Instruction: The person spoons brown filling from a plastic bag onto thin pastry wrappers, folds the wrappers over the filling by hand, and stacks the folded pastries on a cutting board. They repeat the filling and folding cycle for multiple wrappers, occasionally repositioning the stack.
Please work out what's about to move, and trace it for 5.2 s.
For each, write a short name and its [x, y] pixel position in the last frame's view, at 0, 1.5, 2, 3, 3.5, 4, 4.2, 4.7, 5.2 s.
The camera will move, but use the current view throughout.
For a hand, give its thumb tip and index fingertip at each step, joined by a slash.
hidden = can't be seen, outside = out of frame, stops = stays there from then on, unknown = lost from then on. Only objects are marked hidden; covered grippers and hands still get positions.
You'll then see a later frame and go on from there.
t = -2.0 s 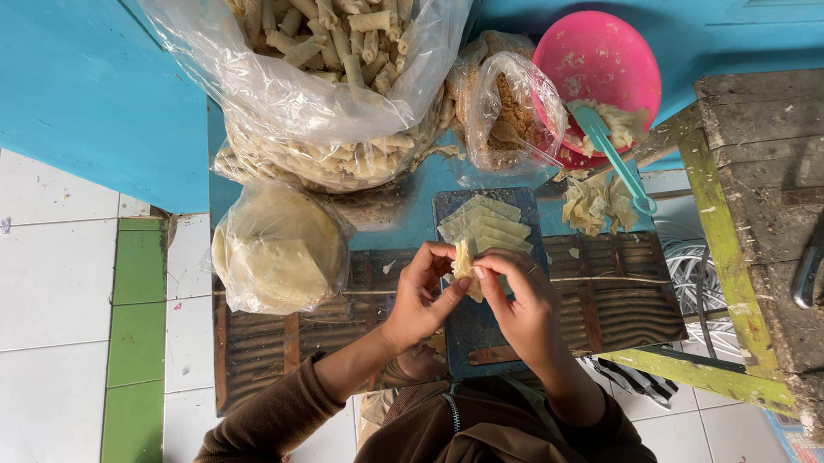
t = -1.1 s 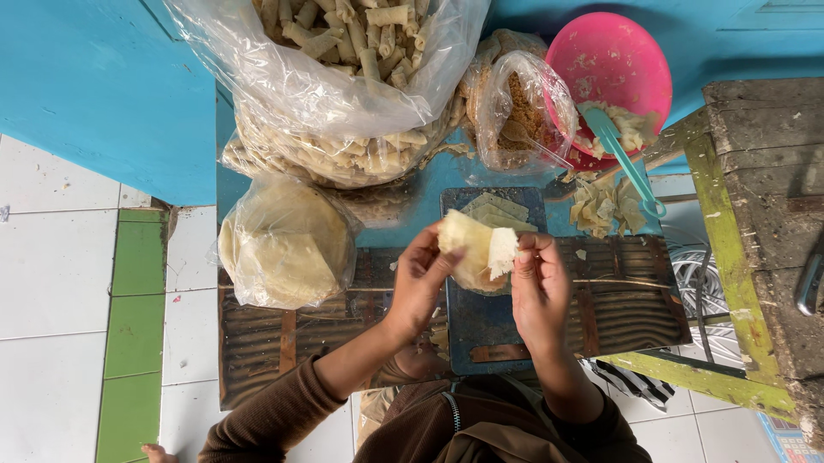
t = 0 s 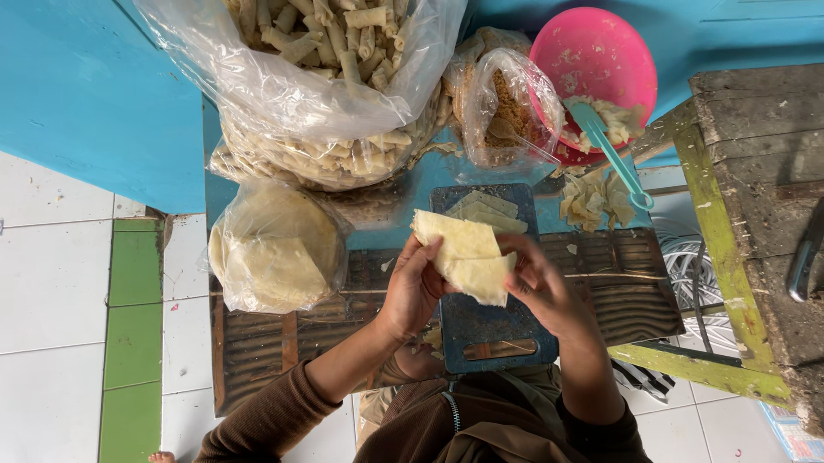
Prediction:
stack of thin pastry wrappers: [453, 238] [479, 259] [469, 263] [465, 257] [449, 257] [451, 250] [450, 244] [463, 274] [428, 317]
thin pale pastry wrapper: hidden hidden hidden hidden [492, 265] [552, 268] [608, 270] [486, 289] [469, 278]
left hand: [431, 242]/[445, 228] [466, 281]/[471, 254] [469, 298]/[462, 266] [438, 259]/[446, 265] [410, 239]/[418, 248] [398, 236]/[411, 243] [397, 233]/[410, 242] [434, 251]/[441, 263] [415, 323]/[421, 304]
right hand: [505, 276]/[500, 239] [482, 290]/[487, 274] [487, 291]/[481, 285] [472, 279]/[473, 273] [532, 278]/[519, 275] [619, 273]/[604, 281] [650, 275]/[635, 273] [499, 283]/[502, 247] [479, 294]/[482, 286]

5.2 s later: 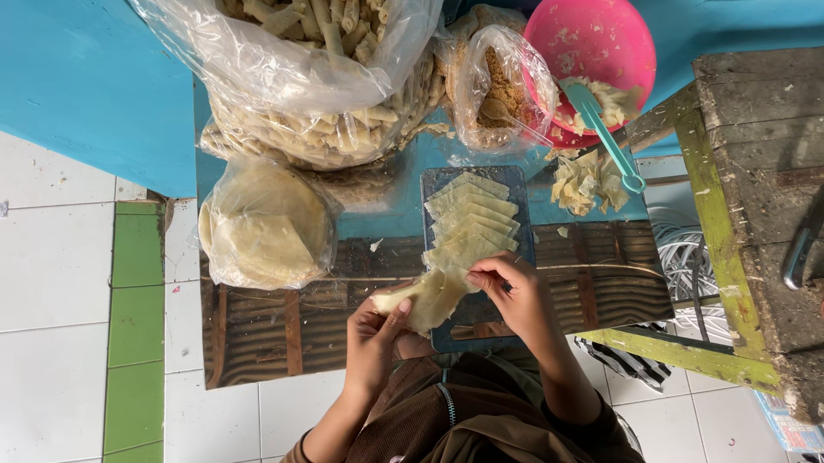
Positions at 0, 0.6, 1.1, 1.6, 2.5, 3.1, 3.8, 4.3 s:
stack of thin pastry wrappers: [420, 300] [361, 268] [453, 277] [466, 280] [452, 273] [458, 270] [429, 310] [385, 307]
thin pale pastry wrapper: [461, 261] [466, 268] [464, 272] [461, 279] stops
thin pale pastry wrapper: hidden hidden hidden hidden hidden hidden [483, 284] [549, 274]
left hand: [407, 306]/[413, 287] [333, 295]/[336, 279] [392, 288]/[438, 249] [436, 366]/[462, 268] [470, 308]/[455, 288] [476, 307]/[446, 283] [405, 291]/[408, 270] [354, 301]/[357, 280]
right hand: [472, 277]/[475, 270] [492, 257]/[497, 250] [457, 309]/[467, 289] [480, 318]/[478, 305] [478, 295]/[480, 280] [491, 310]/[487, 289] [507, 261]/[501, 253] [559, 265]/[554, 253]

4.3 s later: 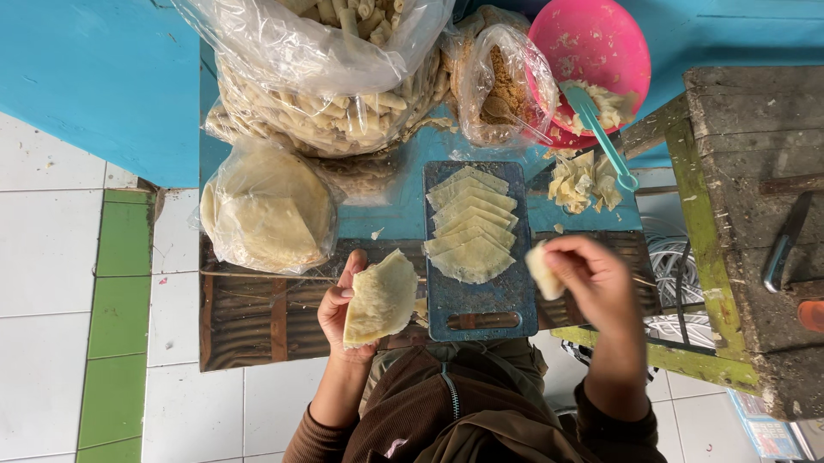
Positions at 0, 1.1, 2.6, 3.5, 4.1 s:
stack of thin pastry wrappers: [381, 298] [456, 279] [456, 278] [393, 302] [393, 307]
thin pale pastry wrapper: [543, 270] [480, 268] [480, 268] [480, 268] hidden
thin pale pastry wrapper: hidden hidden [474, 285] [556, 272] [473, 284]
left hand: [351, 290]/[354, 271] [454, 300]/[428, 288] [449, 309]/[426, 304] [370, 284]/[365, 268] [369, 296]/[359, 279]
right hand: [553, 262]/[548, 250] [482, 300]/[479, 288] [485, 287]/[486, 277] [568, 256]/[565, 246] [485, 271]/[495, 246]

